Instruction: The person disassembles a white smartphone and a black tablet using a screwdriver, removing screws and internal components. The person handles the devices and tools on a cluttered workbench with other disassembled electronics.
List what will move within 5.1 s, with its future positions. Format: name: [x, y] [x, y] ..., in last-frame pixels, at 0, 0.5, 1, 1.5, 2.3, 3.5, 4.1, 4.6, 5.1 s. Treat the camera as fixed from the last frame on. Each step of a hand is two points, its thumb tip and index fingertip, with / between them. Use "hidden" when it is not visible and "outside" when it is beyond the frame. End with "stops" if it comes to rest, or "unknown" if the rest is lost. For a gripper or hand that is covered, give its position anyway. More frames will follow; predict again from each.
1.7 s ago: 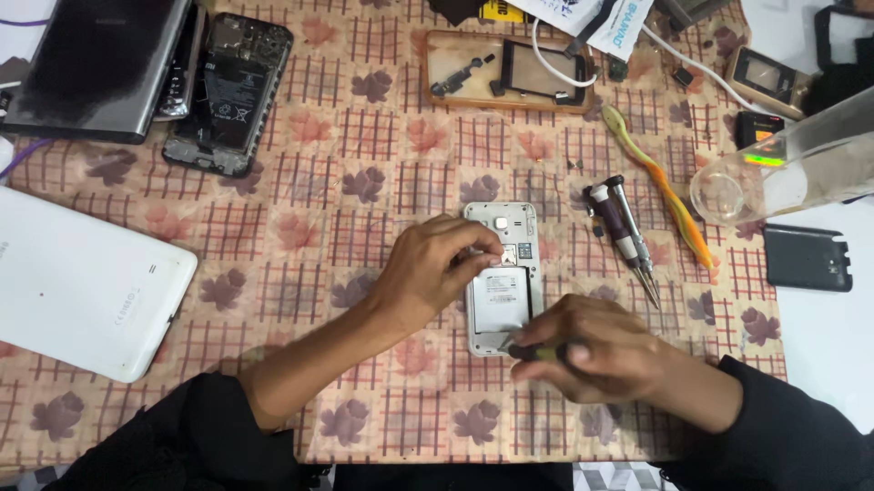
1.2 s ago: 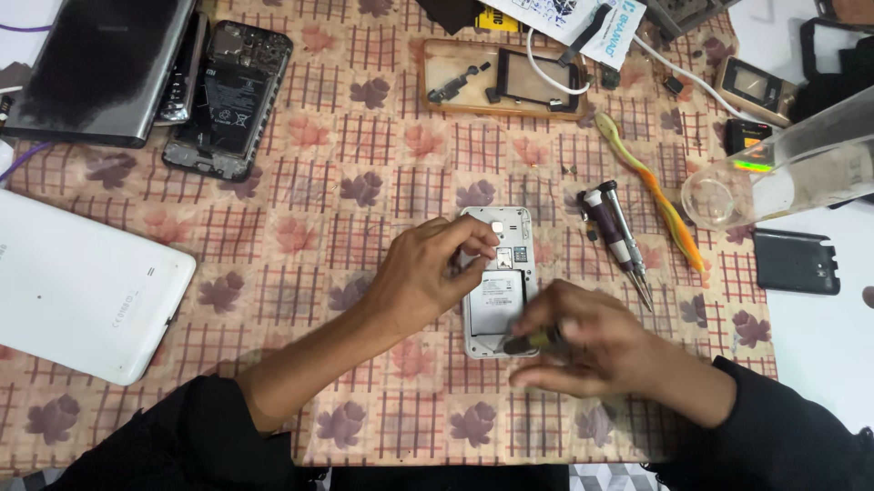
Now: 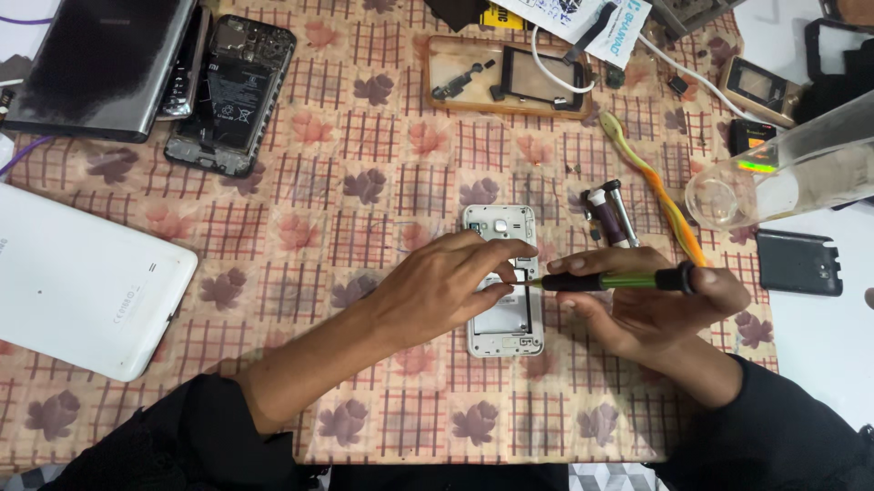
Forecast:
green and black screwdriver: [608, 281] [606, 290] [589, 300] [588, 241] [559, 221] [542, 197] [544, 208] [538, 205] [545, 214]
left hand: [505, 290]/[523, 250] [504, 287]/[523, 251] [493, 280]/[514, 249] [493, 260]/[491, 229] [469, 261]/[484, 239] [480, 266]/[474, 227] [486, 282]/[477, 221] stops
right hand: [595, 311]/[616, 272] [573, 304]/[583, 268] [585, 329]/[561, 286] [563, 254]/[645, 234] [557, 241]/[600, 204] [537, 221]/[582, 172] [527, 235]/[583, 189] [524, 234]/[564, 180] [536, 234]/[586, 197]

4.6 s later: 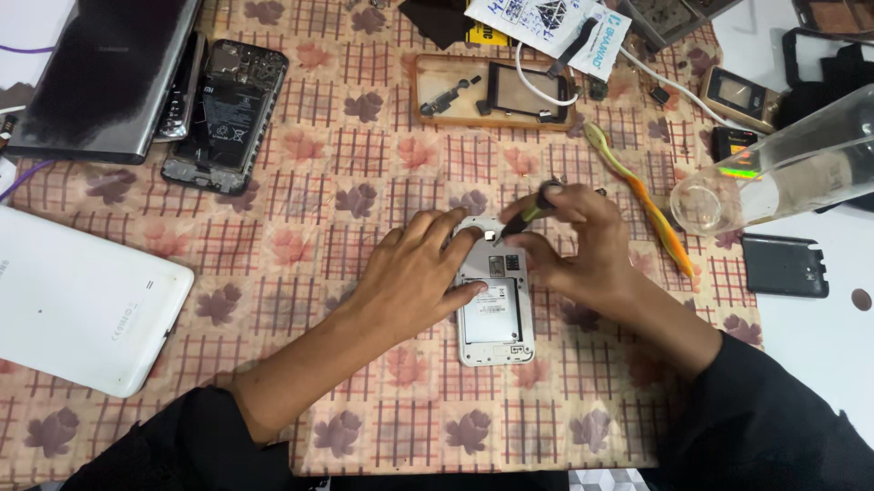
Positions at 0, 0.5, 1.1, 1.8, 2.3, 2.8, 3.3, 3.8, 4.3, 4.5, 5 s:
white smartphone: [493, 291] [493, 291] [493, 291] [487, 295] [440, 290] [117, 287] [54, 294] stops
green and black screwdriver: [527, 214] [534, 223] [533, 221] [599, 186] [583, 185] [574, 190] [568, 192] [562, 195] [569, 189] [573, 187] [576, 212]
black tablet body: [100, 76] [100, 76] [100, 76] [100, 76] [100, 76] [100, 76] [100, 76] [100, 76] [104, 63] [160, 61] [443, 223]
gray Samsung tablet back cover: [100, 72] [100, 72] [100, 72] [100, 72] [100, 72] [100, 72] [100, 72] [100, 72] [102, 61] [158, 60] [444, 220]
left hand: [480, 291]/[469, 231] [480, 295]/[466, 231] [480, 305]/[467, 231] [470, 292]/[456, 225] [437, 258]/[449, 204] [117, 229]/[124, 187] [80, 211]/[36, 164] [184, 179]/[119, 86] [132, 82]/[143, 75] [219, 81]/[205, 92] [496, 299]/[487, 287]
right hand: [515, 242]/[550, 189] [527, 242]/[571, 205] [501, 246]/[554, 182] [559, 196]/[668, 155] [554, 196]/[649, 150] [544, 206]/[625, 155] [538, 211]/[612, 157] [533, 213]/[605, 159] [541, 204]/[613, 150] [549, 199]/[619, 146] [581, 161]/[558, 146]

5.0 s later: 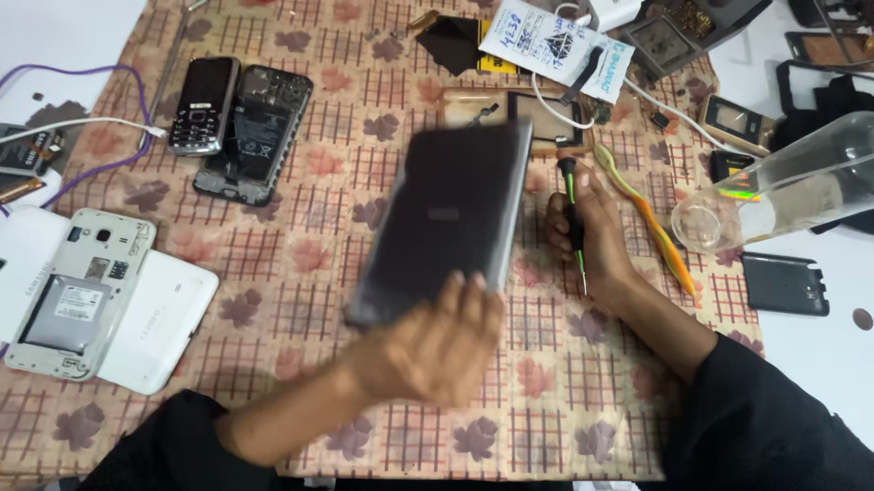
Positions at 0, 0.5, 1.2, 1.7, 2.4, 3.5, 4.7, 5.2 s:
green and black screwdriver: [575, 222] [558, 227] [571, 217] [580, 210] [580, 201] [594, 184] [593, 196] [590, 199]
black tablet body: [444, 225] [464, 279] [459, 282] [474, 282] stops
gray Samsung tablet back cover: [444, 221] [465, 277] [463, 282] [458, 274] [374, 197] [232, 107] [232, 109] [239, 113]
left hand: [494, 301]/[486, 290] [533, 412]/[524, 390] [437, 232]/[414, 189] [403, 200]/[390, 165] [289, 122]/[268, 96] [304, 155]/[319, 138] [305, 164]/[318, 149] [353, 186]/[350, 153]
right hand: [579, 174]/[558, 160] [529, 218]/[533, 194] [545, 204]/[540, 195] [575, 196]/[563, 153] [579, 215]/[601, 125] [569, 197]/[643, 145] [566, 211]/[636, 162] [554, 215]/[626, 175]

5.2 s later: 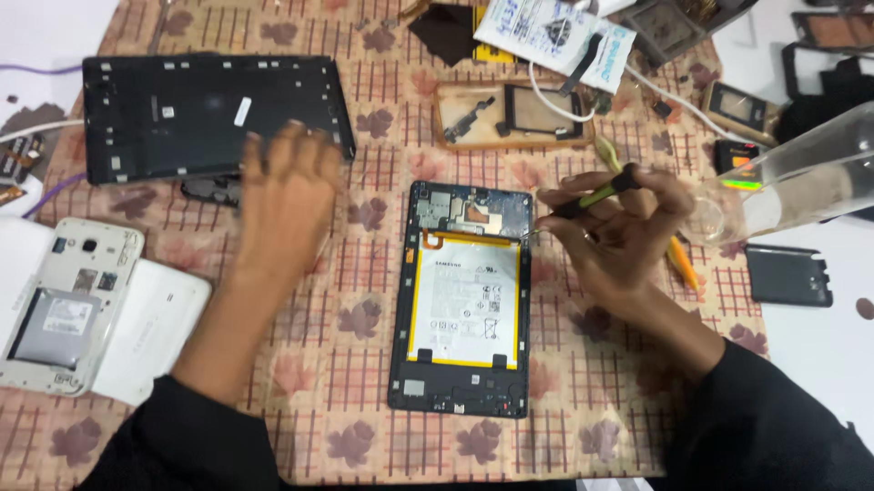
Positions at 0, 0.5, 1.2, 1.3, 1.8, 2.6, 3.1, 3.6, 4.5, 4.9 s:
green and black screwdriver: [587, 200] [558, 196] [549, 198] [548, 193] [545, 197] [535, 194] [531, 198] [547, 199] [533, 183] [533, 191]
left hand: [343, 190]/[340, 156] [460, 293]/[445, 203] [467, 291]/[450, 204] [467, 292]/[450, 205] [466, 293]/[449, 206] [465, 292]/[448, 206] [464, 292]/[449, 205] [466, 291]/[451, 206] [492, 267]/[489, 207] [491, 266]/[489, 205]
right hand: [550, 216]/[624, 176] [527, 220]/[586, 174] [531, 216]/[572, 172] [530, 212]/[567, 167] [529, 212]/[568, 174] [527, 208]/[565, 157] [527, 217]/[560, 173] [539, 210]/[577, 179] [533, 204]/[564, 156] [529, 204]/[560, 163]

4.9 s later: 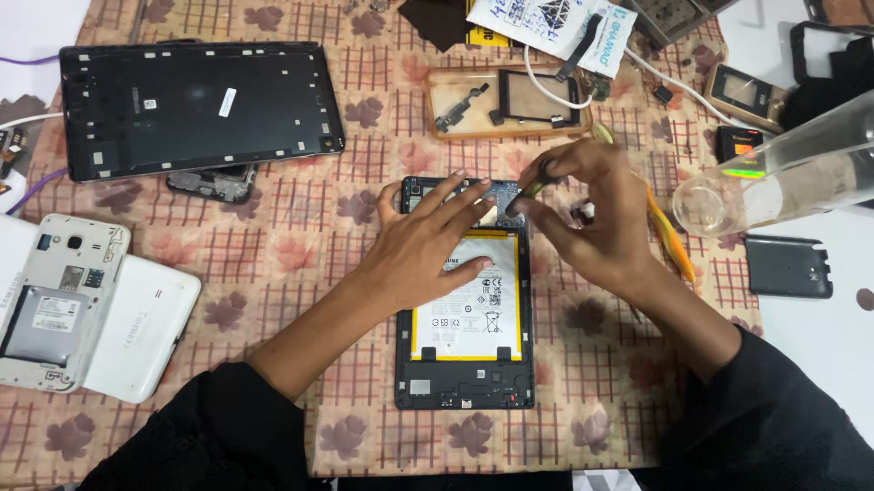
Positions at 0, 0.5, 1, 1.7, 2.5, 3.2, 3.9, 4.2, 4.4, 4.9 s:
green and black screwdriver: [527, 192] [530, 190] [525, 182] [522, 190] [544, 199] [525, 205] [523, 200] [504, 194] [511, 199] [509, 188]
left hand: [485, 266]/[482, 203] [484, 265]/[484, 203] [484, 265]/[484, 203] [483, 265]/[484, 204] [427, 225]/[426, 225] [352, 211]/[366, 214] [455, 274]/[456, 233] stops
right hand: [523, 206]/[556, 164] [527, 209]/[559, 159] [526, 212]/[555, 157] [523, 207]/[550, 166] [549, 204]/[609, 175] [535, 211]/[567, 180] [535, 207]/[566, 174] [503, 215]/[531, 169] [500, 212]/[537, 172] [507, 213]/[538, 161]

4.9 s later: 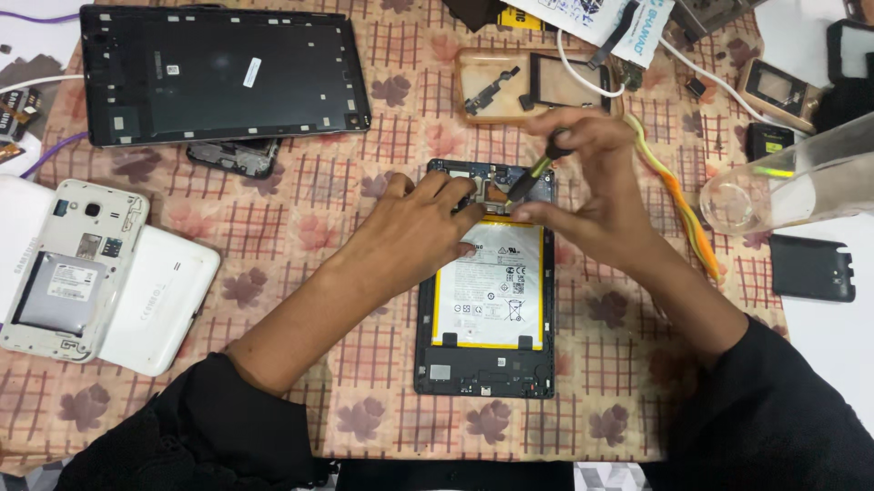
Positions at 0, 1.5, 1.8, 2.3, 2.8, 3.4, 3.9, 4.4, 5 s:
green and black screwdriver: [535, 172] [542, 175] [542, 173] [534, 176] [567, 184] [574, 162] [568, 162] [521, 200] [551, 155]
left hand: [468, 257]/[474, 217] [469, 256]/[475, 215] [468, 256]/[476, 214] [469, 255]/[476, 215] [475, 224]/[479, 211] [463, 248]/[463, 240] [369, 198]/[388, 201] [418, 204]/[420, 167] [414, 183]/[456, 155]
right hand: [530, 198]/[569, 144] [552, 184]/[584, 144] [548, 186]/[582, 142] [531, 196]/[567, 151] [558, 187]/[639, 152] [561, 173]/[629, 137] [551, 167]/[596, 109] [499, 225]/[519, 196] [541, 175]/[545, 135]

